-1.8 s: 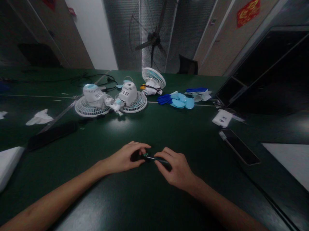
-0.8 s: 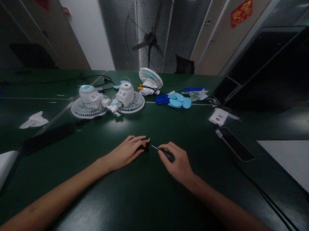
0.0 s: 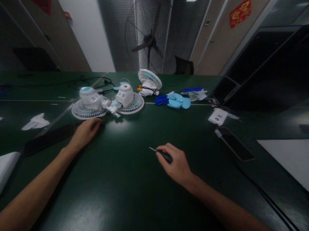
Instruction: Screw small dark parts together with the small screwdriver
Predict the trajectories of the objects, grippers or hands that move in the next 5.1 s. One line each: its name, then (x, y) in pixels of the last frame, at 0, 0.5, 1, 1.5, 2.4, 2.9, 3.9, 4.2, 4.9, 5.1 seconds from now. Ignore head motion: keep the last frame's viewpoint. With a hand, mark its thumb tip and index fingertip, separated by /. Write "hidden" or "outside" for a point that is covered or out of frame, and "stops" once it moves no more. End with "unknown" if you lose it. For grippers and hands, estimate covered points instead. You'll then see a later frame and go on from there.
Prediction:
small dark-handled screwdriver: (161, 153) (161, 153) (161, 153) (161, 153) (160, 153) (158, 159) (155, 163) (154, 162) (153, 164) (152, 164)
small black plastic housing: (102, 124) (102, 124) (102, 124) (103, 124) (104, 125) (137, 156) (136, 159) stops
left hand: (101, 125)/(102, 121) (99, 124)/(103, 122) (99, 125)/(100, 123) (104, 125)/(103, 121) (106, 127)/(105, 121) (138, 160)/(146, 150) (139, 163)/(147, 152) (138, 164)/(147, 152) stops
right hand: (159, 153)/(156, 153) (159, 153)/(156, 153) (158, 153)/(156, 153) (158, 153)/(155, 152) (157, 154)/(155, 153) (156, 162)/(153, 158) (154, 166)/(151, 161) (153, 165)/(150, 161) (152, 167)/(149, 162) (151, 168)/(147, 163)

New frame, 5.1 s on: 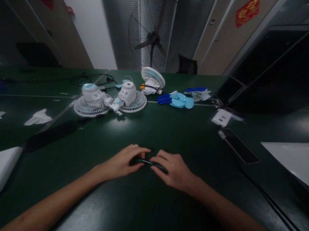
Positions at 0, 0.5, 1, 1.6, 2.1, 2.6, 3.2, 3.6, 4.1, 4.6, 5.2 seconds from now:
small black plastic housing: (137, 159) (143, 163) (118, 129) (104, 123) stops
tiny green part: (140, 160) hidden hidden hidden (98, 132) hidden hidden hidden hidden hidden hidden
left hand: (143, 165)/(152, 152) (141, 173)/(153, 156) (116, 132)/(122, 128) (94, 133)/(97, 123) (95, 134)/(101, 129) (99, 123)/(98, 121) (105, 122)/(104, 121) stops

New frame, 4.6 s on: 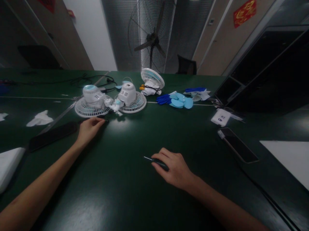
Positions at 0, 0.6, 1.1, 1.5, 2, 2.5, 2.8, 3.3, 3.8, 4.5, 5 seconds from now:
small black plastic housing: (106, 123) (106, 123) (112, 125) (135, 152) (137, 155) (137, 158) (137, 159) (137, 159) (136, 159) (138, 152) (111, 125)
tiny green part: hidden hidden hidden (140, 154) (141, 157) (140, 161) (141, 160) (141, 160) (140, 160) hidden hidden
left hand: (105, 122)/(104, 121) (106, 122)/(104, 123) (111, 127)/(112, 125) (140, 157)/(141, 154) (142, 162)/(145, 158) (143, 165)/(145, 161) (143, 164)/(145, 161) (140, 165)/(144, 162) (142, 166)/(145, 163) (135, 154)/(141, 153) (109, 128)/(110, 121)

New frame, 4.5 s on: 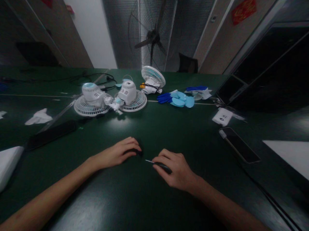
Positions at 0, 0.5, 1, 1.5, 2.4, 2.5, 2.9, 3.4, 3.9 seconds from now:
small black plastic housing: (139, 152) (111, 124) (112, 124) (113, 123) (115, 126) (120, 131) (138, 156) (138, 158) (141, 163)
tiny green part: hidden hidden (106, 125) (110, 125) (117, 125) (122, 130) (130, 141) (142, 160) hidden
left hand: (136, 154)/(142, 153) (109, 127)/(110, 120) (106, 124)/(105, 123) (111, 123)/(110, 122) (114, 125)/(115, 123) (120, 131)/(121, 130) (144, 162)/(140, 160) (144, 166)/(144, 163) (143, 174)/(147, 165)

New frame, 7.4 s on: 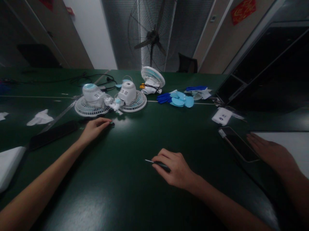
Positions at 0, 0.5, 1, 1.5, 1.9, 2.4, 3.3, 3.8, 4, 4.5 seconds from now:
small black plastic housing: (112, 123) (112, 124) (112, 124) (112, 124) (129, 142) (138, 157) stops
left hand: (111, 123)/(112, 122) (112, 123)/(112, 121) (112, 124)/(111, 122) (113, 125)/(112, 123) (130, 145)/(132, 143) (142, 163)/(145, 159) (143, 164)/(146, 158) stops

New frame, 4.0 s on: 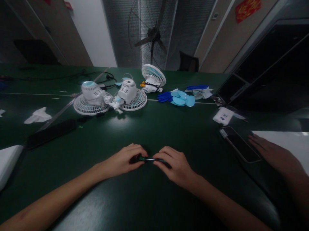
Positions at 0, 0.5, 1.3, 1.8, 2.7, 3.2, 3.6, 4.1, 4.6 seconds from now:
tiny green part: (142, 158) (143, 159) (142, 158) (142, 158) (142, 158) (143, 156) (143, 156) (146, 156) (156, 162)
left hand: (143, 164)/(147, 159) (143, 164)/(149, 159) (143, 162)/(149, 158) (143, 163)/(149, 158) (143, 163)/(150, 158) (144, 163)/(151, 156) (143, 163)/(151, 155) (143, 163)/(151, 154) (143, 163)/(152, 150)
right hand: (156, 162)/(153, 159) (158, 165)/(152, 160) (155, 166)/(152, 159) (156, 164)/(153, 160) (154, 164)/(151, 159) (154, 160)/(152, 157) (154, 164)/(152, 160) (154, 161)/(152, 157) (159, 157)/(156, 155)

